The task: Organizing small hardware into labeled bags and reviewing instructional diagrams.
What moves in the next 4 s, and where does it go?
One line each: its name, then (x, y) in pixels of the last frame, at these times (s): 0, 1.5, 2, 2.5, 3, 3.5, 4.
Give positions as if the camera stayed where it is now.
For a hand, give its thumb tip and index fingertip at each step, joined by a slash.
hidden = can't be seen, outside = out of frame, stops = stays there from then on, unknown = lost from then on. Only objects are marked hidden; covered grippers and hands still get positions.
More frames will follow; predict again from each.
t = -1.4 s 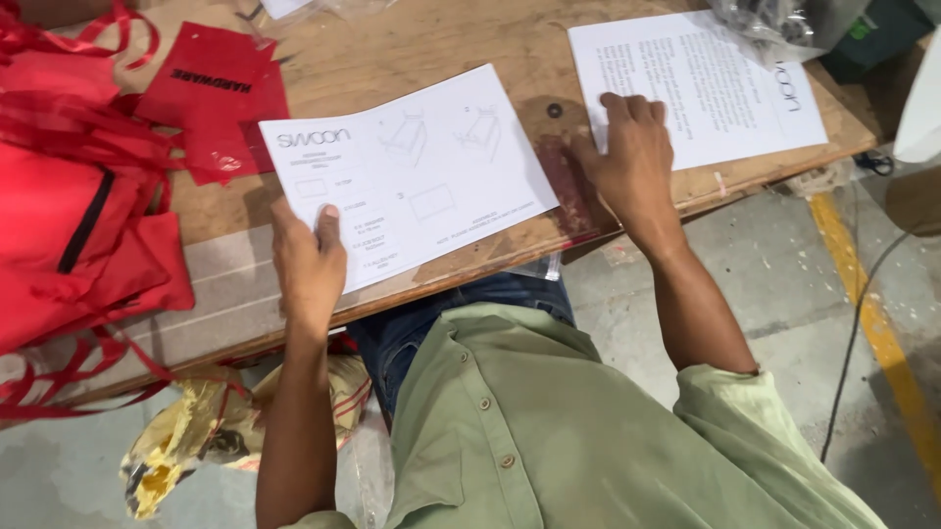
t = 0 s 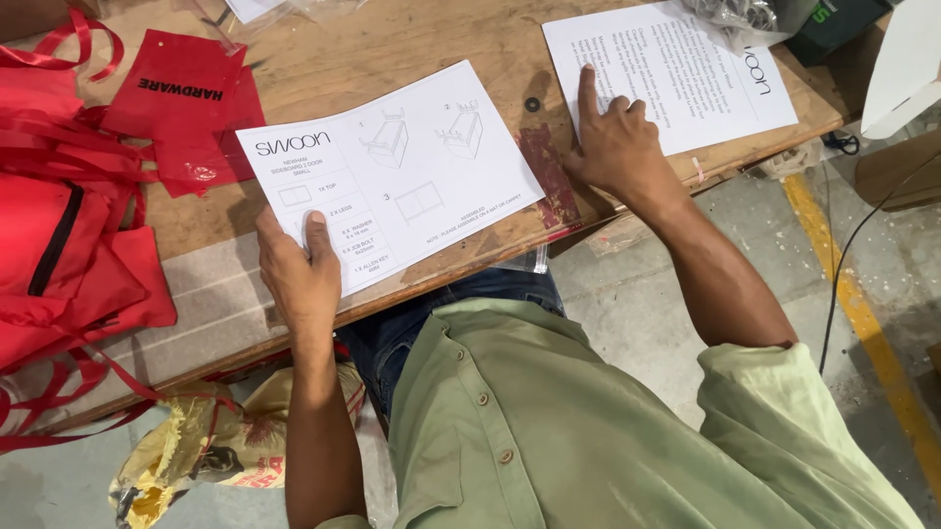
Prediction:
stack of care instruction sheets: (670, 81) (668, 78) (687, 82) (699, 89) (674, 102) (617, 109) (614, 82)
left hand: (316, 216)/(284, 201) (316, 213)/(285, 199) (320, 215)/(289, 198) (341, 216)/(285, 186) (586, 148)/(624, 115) (602, 167)/(618, 134) (561, 217)/(583, 168)
right hand: (562, 158)/(594, 68) (588, 167)/(590, 77) (622, 109)/(631, 91) (639, 135)/(643, 119) (629, 173)/(636, 167) (695, 168)/(724, 123) (687, 120)/(683, 98)

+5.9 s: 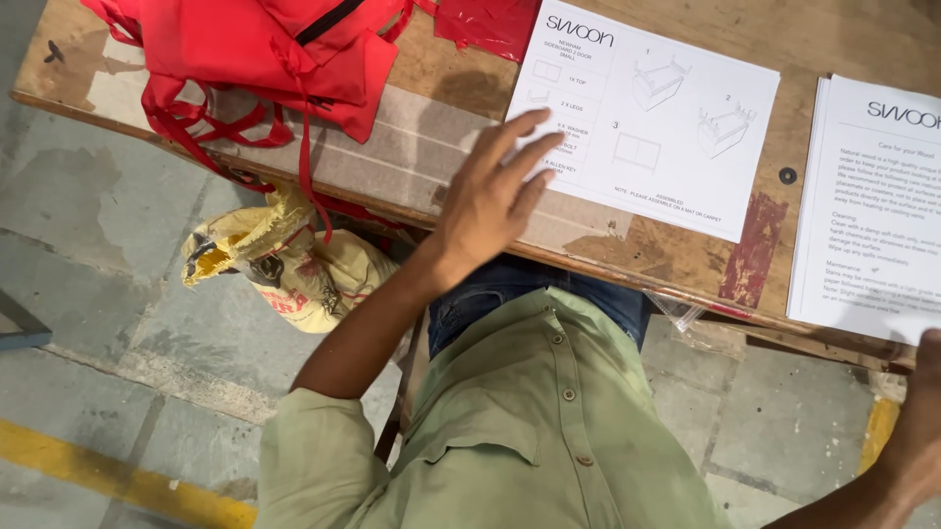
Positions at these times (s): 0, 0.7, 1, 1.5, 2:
stack of care instruction sheets: (882, 209) (839, 293) stops
left hand: (554, 174)/(562, 134) (520, 186)/(519, 155) (376, 240)/(379, 235) (328, 182)/(305, 165) (316, 173)/(279, 157)
right hand: (928, 342)/(916, 339) (526, 198)/(536, 184) (571, 230)/(578, 214) (569, 231)/(583, 216) (563, 217)/(571, 212)

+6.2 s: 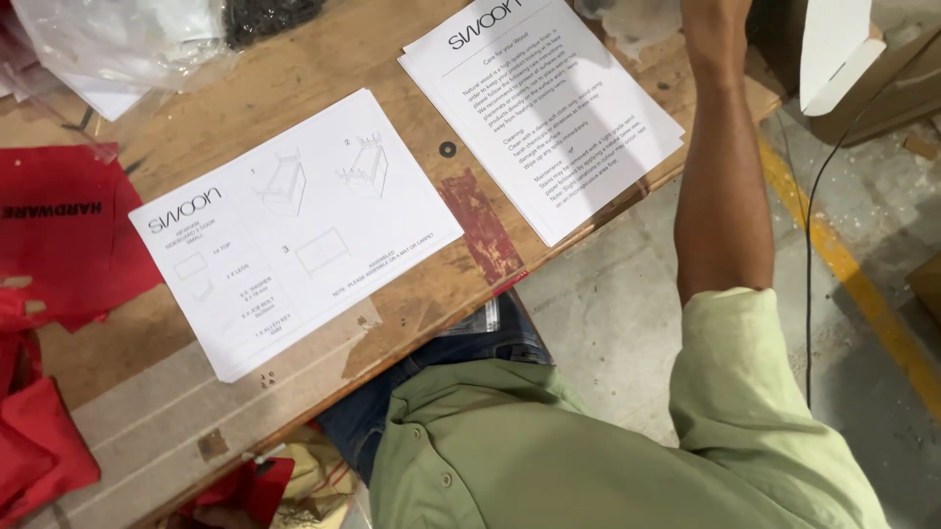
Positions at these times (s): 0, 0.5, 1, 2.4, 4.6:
clear plastic bag: hidden hidden hidden (360, 191) (366, 85)
small red zippered hardware pouch: hidden (299, 501) outside (369, 346) (242, 304)

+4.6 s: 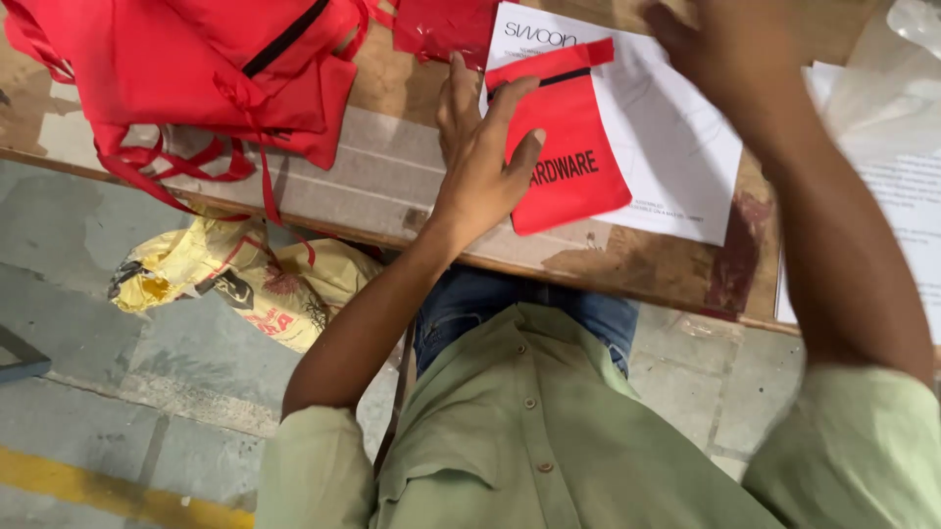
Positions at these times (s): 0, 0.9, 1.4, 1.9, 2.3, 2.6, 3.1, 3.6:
small red zippered hardware pouch: (560, 140) (573, 154) stops
black Allen key: hidden hidden hidden (585, 12) (647, 48) (629, 98) (663, 16) outside
left hand: (536, 139)/(531, 83) outside outside (552, 52)/(550, 41) (548, 146)/(536, 94) (541, 149)/(526, 94) (514, 168)/(504, 108) (524, 198)/(511, 119)

